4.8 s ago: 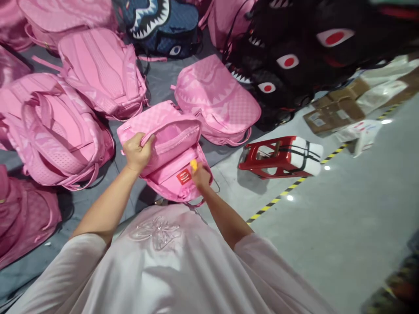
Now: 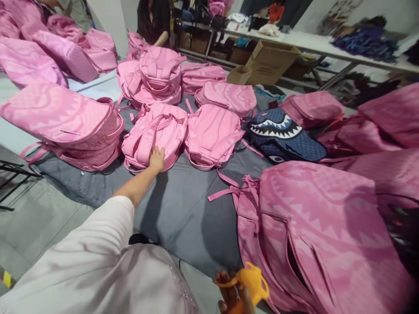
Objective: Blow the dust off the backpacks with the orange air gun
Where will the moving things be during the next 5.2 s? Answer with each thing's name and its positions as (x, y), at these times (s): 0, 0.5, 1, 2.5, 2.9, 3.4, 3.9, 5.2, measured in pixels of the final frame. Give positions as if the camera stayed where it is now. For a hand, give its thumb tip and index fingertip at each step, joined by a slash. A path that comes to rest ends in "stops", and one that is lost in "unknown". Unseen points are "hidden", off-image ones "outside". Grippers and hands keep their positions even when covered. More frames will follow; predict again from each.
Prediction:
orange air gun: hidden (188, 219) (182, 215) (211, 217) (242, 241) (241, 221) (210, 273) (183, 242)
pink shark backpack: (156, 137) (152, 173) hidden (175, 189) (177, 191) (183, 189) (182, 193) (190, 195)
left hand: (167, 164)/(166, 147) (153, 211)/(162, 202) unknown

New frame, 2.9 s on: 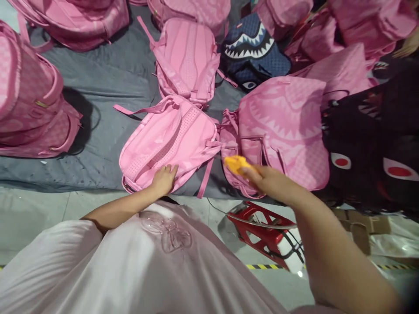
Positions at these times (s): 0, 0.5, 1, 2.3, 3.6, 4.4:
orange air gun: (237, 165) (234, 150) (215, 196) (186, 186) (187, 203) (189, 183)
pink shark backpack: (169, 146) (173, 142) (175, 147) (181, 146) (178, 144) (186, 142)
left hand: (173, 177)/(176, 166) (175, 168)/(175, 155) (157, 157)/(156, 147) (148, 147)/(166, 157) (143, 143)/(162, 148) (140, 144)/(159, 154)
right hand: (239, 168)/(243, 180) (236, 154)/(238, 159) (217, 201)/(217, 208) (183, 192)/(187, 196) (184, 207)/(184, 211) (187, 185)/(183, 188)

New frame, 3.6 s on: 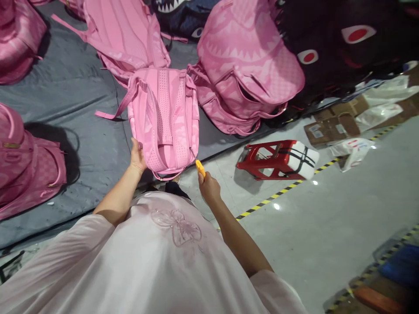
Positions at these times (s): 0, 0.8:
orange air gun: (200, 168) (192, 152)
pink shark backpack: (164, 120) (171, 114)
right hand: (200, 173)/(202, 177) (192, 153)/(190, 159)

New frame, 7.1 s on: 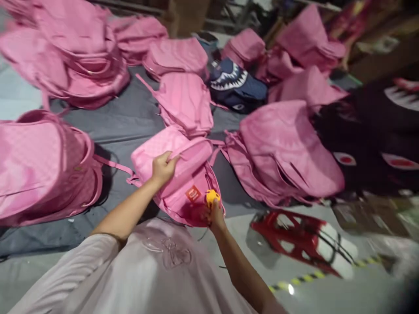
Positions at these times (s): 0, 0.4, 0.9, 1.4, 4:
orange air gun: (211, 200) (195, 196) (185, 194) (197, 186) (204, 179)
pink shark backpack: (178, 174) (182, 172) (187, 169) (197, 170) (175, 173)
left hand: (178, 157)/(173, 165) (186, 155)/(179, 161) (193, 157)/(183, 159) (192, 154)/(183, 154) (192, 227)/(193, 225)
right hand: (213, 196)/(206, 209) (194, 192)/(195, 203) (185, 191)/(185, 199) (196, 185)/(191, 194) (204, 171)/(218, 176)

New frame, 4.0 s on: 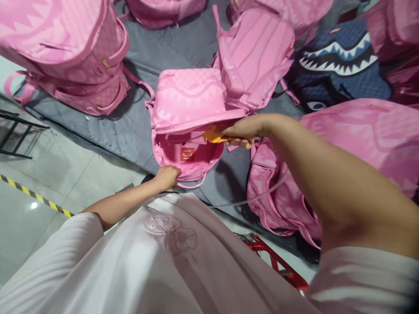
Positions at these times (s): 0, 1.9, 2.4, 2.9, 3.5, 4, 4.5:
orange air gun: (215, 135) outside (302, 200) (228, 171) (215, 184) (237, 179) (222, 155)
pink shark backpack: (190, 122) outside stops
pink shark backpack: (255, 59) (255, 59) (263, 73) (225, 146) (214, 147) (210, 150) (210, 145)
pink shark backpack: (164, 10) (164, 10) (164, 10) (164, 10) (178, 39) (185, 48) (185, 48)
left hand: (175, 175)/(177, 176) (281, 147)/(288, 120) (239, 109)/(241, 108) (183, 157)/(189, 152) (215, 83)/(209, 61) (163, 149)/(165, 146) (176, 130)/(186, 137)
right hand: (220, 127)/(232, 137) outside (284, 194)/(273, 195) (228, 171)/(224, 171) (214, 188)/(211, 188) (240, 178)/(230, 178) (219, 154)/(224, 161)

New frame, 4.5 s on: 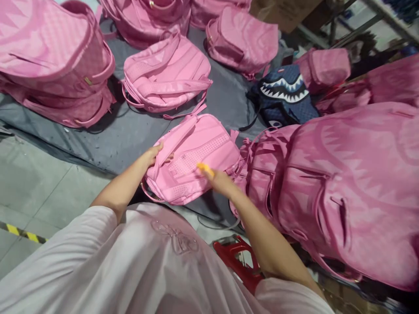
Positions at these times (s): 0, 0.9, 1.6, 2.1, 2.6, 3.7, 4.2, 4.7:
orange air gun: (205, 169) (226, 186) (245, 219) (239, 208) (225, 216) (180, 213) (181, 195) (186, 196)
pink shark backpack: (193, 159) (193, 159) (192, 157) (194, 157) (201, 160) (199, 157) (187, 152) (192, 153)
left hand: (163, 145)/(171, 152) (191, 164)/(194, 151) (185, 190)/(190, 181) (186, 185)/(190, 175) (177, 171)/(178, 164) (168, 151)/(173, 160) (172, 147)/(174, 152) (182, 153)/(184, 160)
right hand: (202, 169)/(206, 175) (237, 172)/(239, 185) (243, 219)/(243, 234) (244, 205)/(239, 216) (224, 219)/(219, 228) (173, 211)/(177, 218) (179, 195)/(185, 200) (182, 196)/(187, 201)

